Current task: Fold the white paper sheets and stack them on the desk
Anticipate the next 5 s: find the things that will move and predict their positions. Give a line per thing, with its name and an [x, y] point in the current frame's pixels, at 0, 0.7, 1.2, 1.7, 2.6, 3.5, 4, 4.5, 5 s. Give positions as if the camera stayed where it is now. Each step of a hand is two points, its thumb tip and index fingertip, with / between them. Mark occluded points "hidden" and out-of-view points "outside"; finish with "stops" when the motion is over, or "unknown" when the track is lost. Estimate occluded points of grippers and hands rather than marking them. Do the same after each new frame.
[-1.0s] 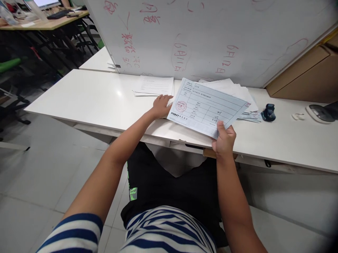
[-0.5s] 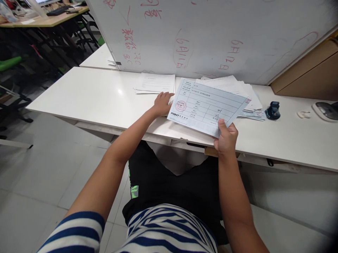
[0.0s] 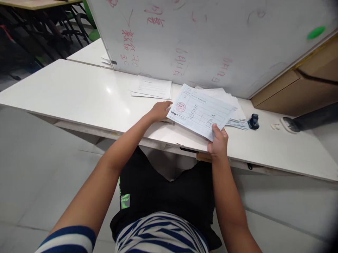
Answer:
pale blue printed form with red stamp: [200, 112] [152, 81] [153, 85] stops
white paper sheet: hidden [202, 98] [207, 98] [214, 99] [219, 100] [220, 99] [222, 97] [219, 97] [214, 99]
left hand: [176, 111]/[174, 106] [175, 108]/[173, 111] [173, 106]/[172, 110] [173, 104]/[171, 107] [184, 106]/[178, 107] [195, 118]/[196, 111] [200, 115]/[202, 110] [197, 112]/[198, 112] [200, 111]/[200, 112]
right hand: [215, 122]/[214, 119] [163, 79]/[164, 83] [192, 109]/[197, 99] [206, 111]/[203, 107] [208, 110]/[217, 118] [214, 107]/[218, 117] [217, 106]/[217, 116] [216, 107]/[218, 118] [214, 108]/[212, 117]

